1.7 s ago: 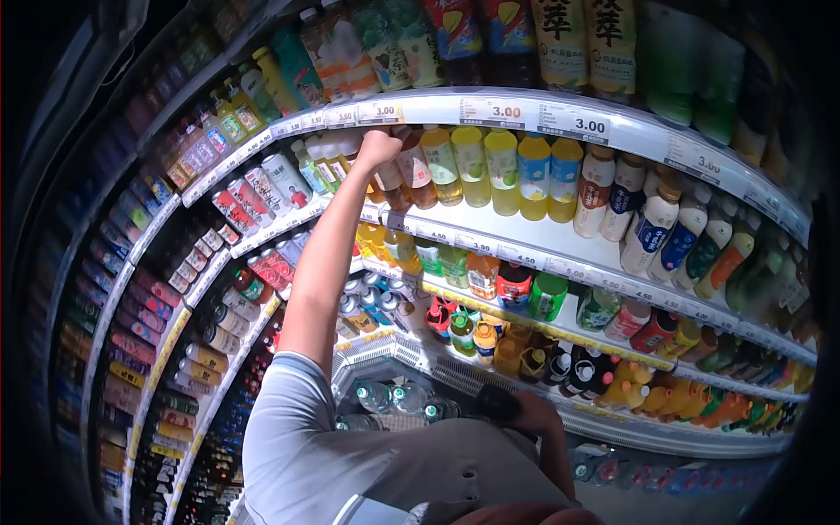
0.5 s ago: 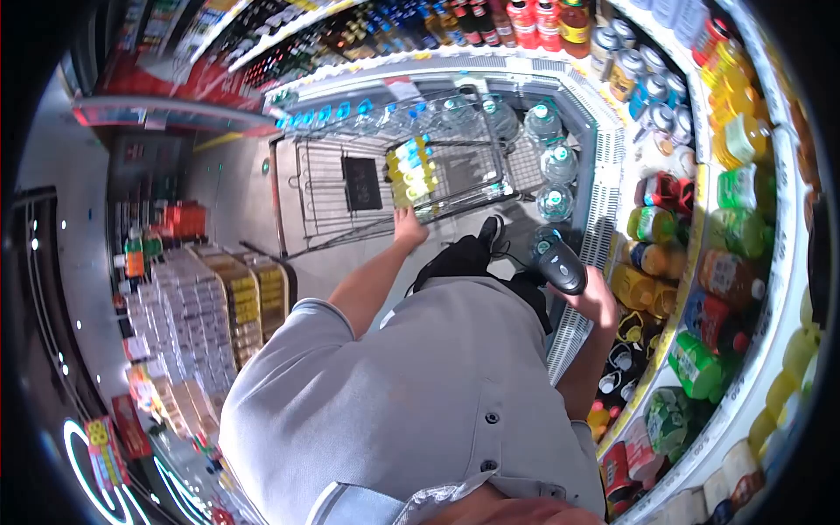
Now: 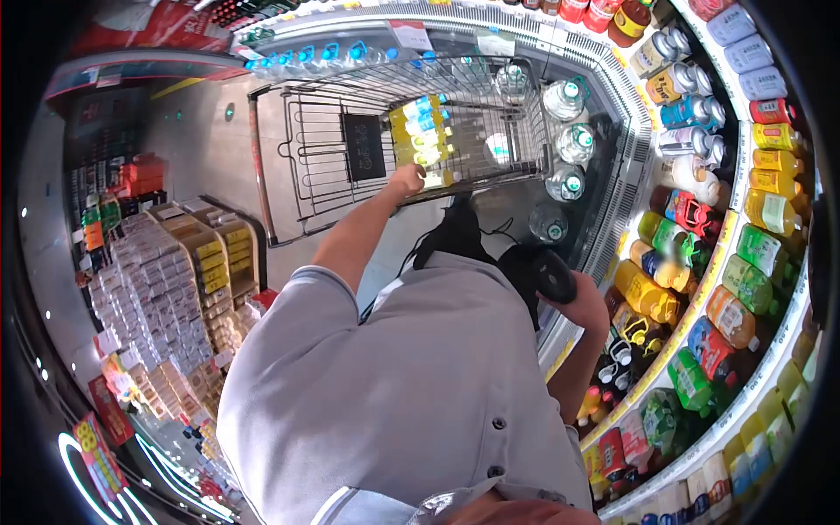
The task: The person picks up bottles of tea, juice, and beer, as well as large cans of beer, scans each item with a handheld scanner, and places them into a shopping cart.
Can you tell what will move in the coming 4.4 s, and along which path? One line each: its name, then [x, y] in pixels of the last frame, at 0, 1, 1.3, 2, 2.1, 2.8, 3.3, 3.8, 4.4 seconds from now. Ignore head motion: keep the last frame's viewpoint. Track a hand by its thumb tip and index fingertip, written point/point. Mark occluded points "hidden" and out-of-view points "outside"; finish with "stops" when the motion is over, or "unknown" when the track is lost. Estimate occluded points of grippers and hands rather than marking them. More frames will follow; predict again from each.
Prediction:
black handheld barcode scanner: [550, 276] [442, 266] [435, 246] [446, 253] [448, 254] [493, 222] [545, 251] [643, 333] [662, 394]
amber tea bottle with pale green label: [430, 179] [424, 158] [413, 144] [428, 156] [429, 153] [465, 135] [516, 168] [682, 315] [698, 373]
wire shopping cart: [400, 147] [452, 126] stops
left hand: [418, 182]/[423, 176] [434, 157]/[434, 142] [416, 115]/[430, 125] [435, 112]/[470, 144] [434, 109]/[470, 139] [451, 94]/[473, 91] [481, 96]/[523, 108] [718, 266]/[719, 253] [737, 393]/[743, 370]
right hand: [541, 298]/[551, 280] [422, 275]/[441, 267] [427, 268]/[431, 247] [433, 271]/[446, 253] [431, 271]/[444, 256] [458, 207]/[488, 201] [515, 244]/[514, 237] [633, 327]/[636, 303] [661, 396]/[662, 364]

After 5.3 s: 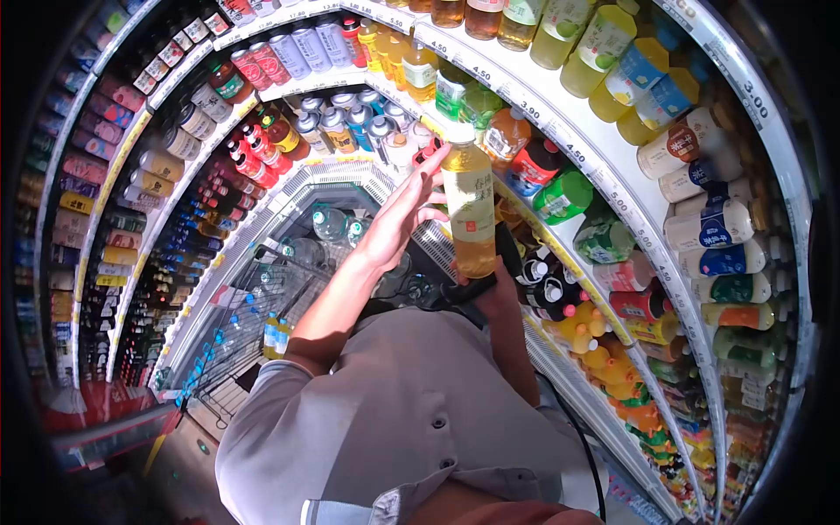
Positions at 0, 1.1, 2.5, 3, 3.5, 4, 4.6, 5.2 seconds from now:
black handheld barcode scanner: [504, 252] [494, 266] [495, 263] [462, 260] [374, 282] [362, 305] [418, 298] [505, 310]
amber tea bottle with pale green label: [469, 203] [455, 221] [454, 211] [398, 212] [285, 265] [262, 287] [318, 263] [509, 12]
left hand: [421, 174]/[445, 151] [436, 203]/[420, 166] [459, 237]/[433, 154] [402, 249]/[365, 166] [311, 281]/[270, 224] [290, 299]/[253, 252] [351, 275]/[311, 209] [528, 37]/outside
right hand: [500, 253]/[465, 243] [462, 284]/[466, 270] [467, 278]/[468, 261] [438, 271]/[433, 255] [350, 302]/[356, 289] [341, 319]/[355, 301] [397, 308]/[397, 289] [484, 320]/[482, 297]

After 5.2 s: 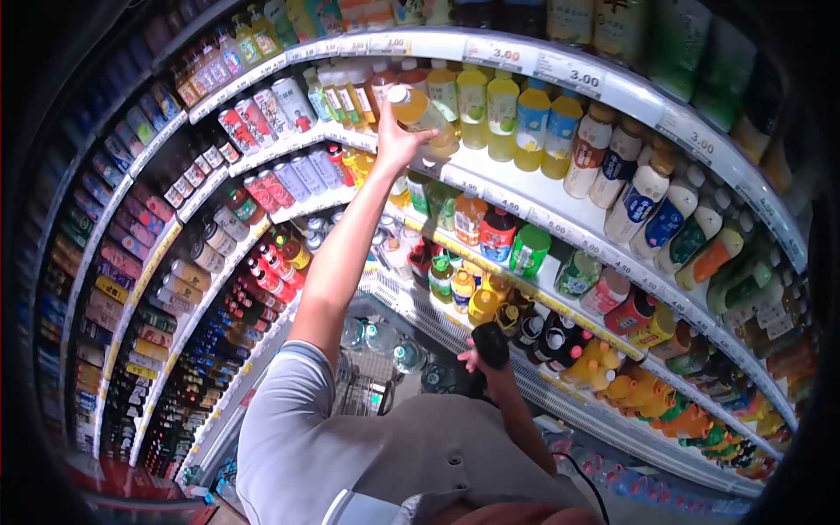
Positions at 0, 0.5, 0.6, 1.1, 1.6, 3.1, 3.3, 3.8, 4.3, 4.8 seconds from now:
black handheld barcode scanner: [490, 345] [515, 339] [515, 338] [505, 340] [460, 340] [359, 426] [358, 416] [320, 397] [333, 375] [444, 359]
amber tea bottle with pale green label: [421, 121] [438, 107] stops
yellow-green juice bottle with green fruit label: hidden hidden hidden hidden hidden [329, 440] [333, 443] [290, 420] [277, 370] [370, 335]
left hand: [437, 134]/[406, 95] [454, 136]/[421, 113] [457, 148]/[427, 127] [454, 147]/[425, 129] [377, 304]/[363, 292] [348, 453]/[336, 447] [347, 447]/[336, 439] [315, 430]/[301, 419] [293, 369]/[283, 360] [310, 270]/[333, 284]
right hand: [472, 356]/[469, 341] [498, 349]/[495, 338] [499, 349]/[497, 337] [489, 350]/[486, 338] [447, 355]/[447, 346] [350, 441]/[361, 437] [344, 428]/[362, 425] [310, 412]/[320, 408] [320, 393]/[325, 376] [410, 377]/[417, 350]

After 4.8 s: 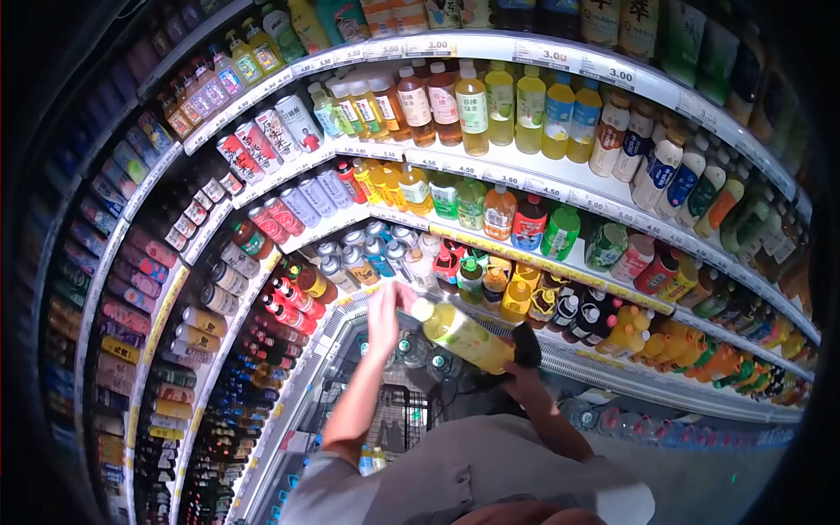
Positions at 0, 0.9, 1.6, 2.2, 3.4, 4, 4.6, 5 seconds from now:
black handheld barcode scanner: [525, 345] [564, 335] [468, 347] [394, 422] [363, 453] [386, 427] [441, 393] [477, 368]
yellow-green juice bottle with green fruit label: [462, 336] [509, 324] [405, 361] [339, 437] [334, 461] [347, 434] [399, 373] [396, 346]
left hand: [388, 282]/[410, 294] [481, 127]/[450, 112] [347, 365]/[378, 335] [303, 448]/[315, 424] [302, 458]/[315, 442] [339, 434]/[342, 425] [404, 373]/[396, 355] [412, 352]/[388, 326]
right hand: [496, 371]/[496, 344] [546, 352]/[539, 332] [458, 364]/[444, 359] [387, 445]/[372, 418] [366, 472]/[351, 453] [387, 449]/[377, 423] [431, 409]/[430, 383] [457, 384]/[456, 372]

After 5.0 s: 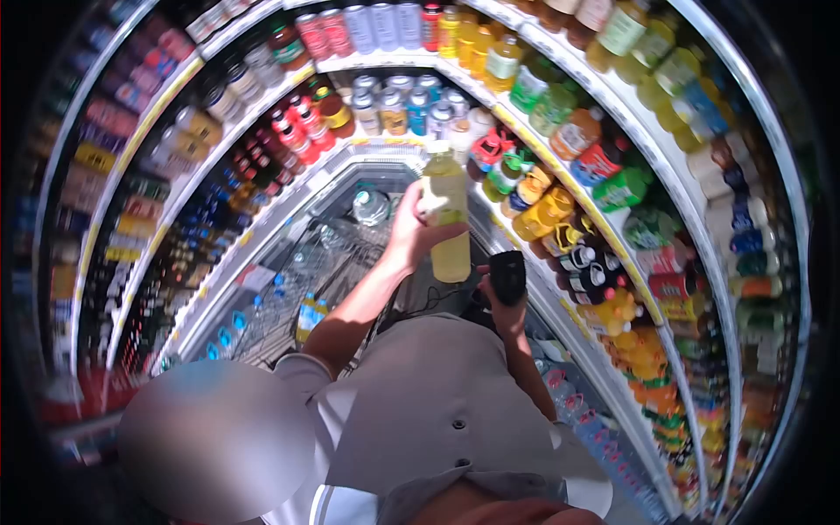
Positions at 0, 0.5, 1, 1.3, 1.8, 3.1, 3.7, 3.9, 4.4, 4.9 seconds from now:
black handheld barcode scanner: [507, 276] [471, 283] [463, 276] [463, 269] [455, 271] [513, 258] [585, 270] [583, 268] [569, 260] [522, 270]
yellow-green juice bottle with green fruit label: [446, 214] [412, 234] [387, 251] [382, 249] [388, 249] [492, 167] [642, 61] [654, 57] [637, 51] [642, 55]
left hand: [464, 230]/[444, 187] [423, 240]/[411, 209] [397, 259]/[392, 239] [390, 262]/[390, 230] [408, 270]/[380, 228] [502, 191]/[498, 156] [666, 92]/[654, 52] [668, 95]/[657, 53] [646, 92]/[629, 68] [531, 140]/[531, 132]
right hand: [478, 283]/[482, 269] [457, 296]/[462, 282] [447, 292]/[449, 276] [443, 281]/[443, 267] [445, 284]/[442, 271] [496, 268]/[497, 262] [570, 280]/[573, 266] [569, 276]/[574, 259] [556, 271]/[557, 257] [511, 286]/[518, 268]

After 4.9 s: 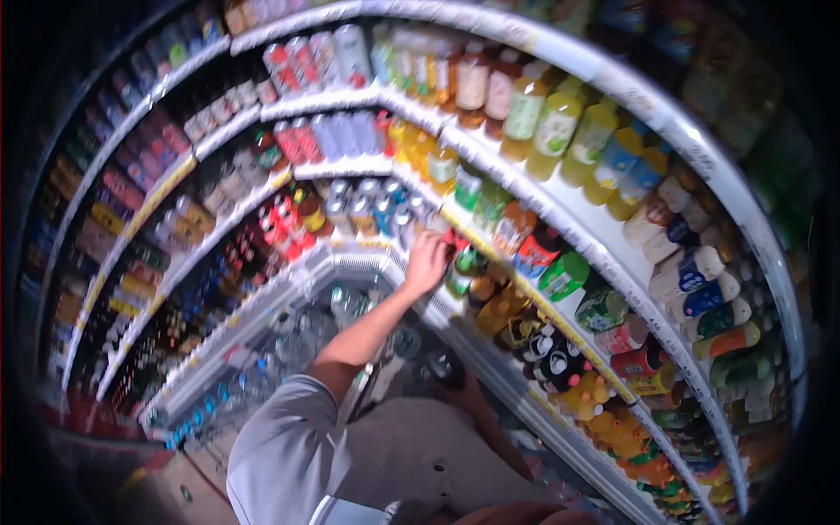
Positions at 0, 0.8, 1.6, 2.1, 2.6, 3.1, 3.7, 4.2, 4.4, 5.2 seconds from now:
black handheld barcode scanner: [445, 367] [331, 393] [345, 413] [320, 402] [299, 397] [312, 386] [350, 388] [425, 392] [451, 390] [499, 373]
yellow-green juice bottle with green fruit label: [296, 412] [296, 412] [305, 415] [284, 400] [263, 391] [276, 391] [308, 373] [456, 272] [564, 195] [590, 161]
left hand: [443, 246]/[444, 237] [310, 434]/[309, 434] [311, 413]/[302, 404] [275, 388]/[282, 388] [244, 373]/[263, 370] [249, 374]/[274, 366] [301, 362]/[313, 360] [456, 300]/[468, 246] [564, 230]/[576, 165] [607, 131]/[591, 113]
right hand: [432, 382]/[442, 365] [331, 412]/[336, 406] [337, 430]/[342, 419] [312, 416]/[313, 403] [297, 411]/[304, 397] [307, 403]/[316, 395] [337, 400]/[346, 389] [406, 406]/[416, 392] [432, 400]/[443, 387] [483, 382]/[489, 376]

